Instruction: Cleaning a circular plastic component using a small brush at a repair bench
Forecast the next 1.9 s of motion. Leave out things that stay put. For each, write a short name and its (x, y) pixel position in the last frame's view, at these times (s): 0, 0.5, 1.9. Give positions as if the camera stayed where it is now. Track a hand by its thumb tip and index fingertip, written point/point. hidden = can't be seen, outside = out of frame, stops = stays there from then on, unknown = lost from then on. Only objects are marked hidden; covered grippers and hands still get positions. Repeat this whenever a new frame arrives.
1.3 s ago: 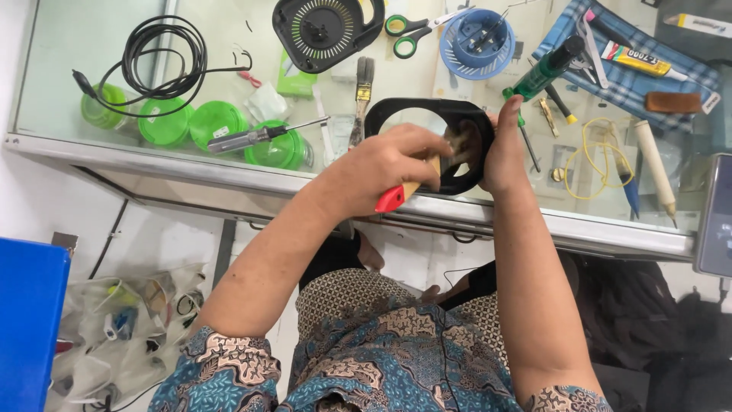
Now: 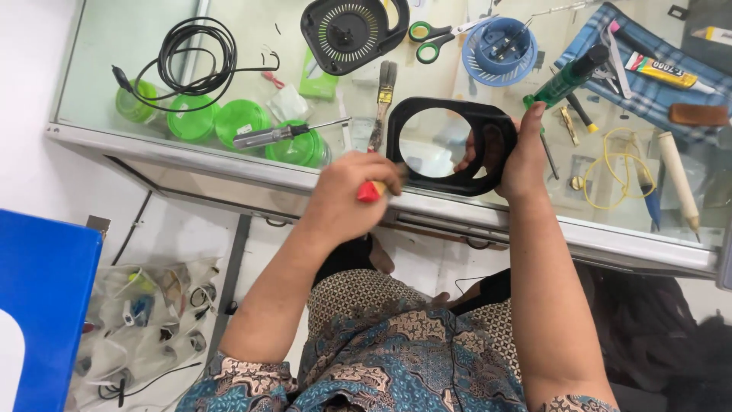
black plastic housing with round opening: (451, 145) (450, 145) (451, 129)
small wooden brush with red handle tip: (382, 185) (373, 176) (469, 199)
left hand: (380, 193)/(394, 197) (376, 160)/(391, 169) (490, 184)/(495, 192)

